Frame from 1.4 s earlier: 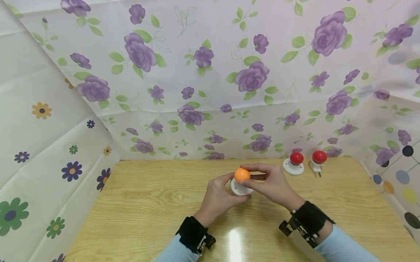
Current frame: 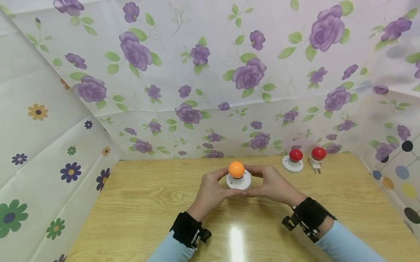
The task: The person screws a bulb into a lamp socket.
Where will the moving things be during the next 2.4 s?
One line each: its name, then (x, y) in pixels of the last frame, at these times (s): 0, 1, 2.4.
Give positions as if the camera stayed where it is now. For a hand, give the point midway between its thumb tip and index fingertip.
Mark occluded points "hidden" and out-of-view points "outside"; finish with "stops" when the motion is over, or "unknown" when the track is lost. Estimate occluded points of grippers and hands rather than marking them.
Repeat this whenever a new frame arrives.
orange light bulb: (236, 170) (248, 162) (254, 156)
white round lamp socket: (238, 180) (247, 171) (256, 165)
left hand: (236, 179) (224, 170) (218, 174)
right hand: (238, 178) (245, 170) (253, 164)

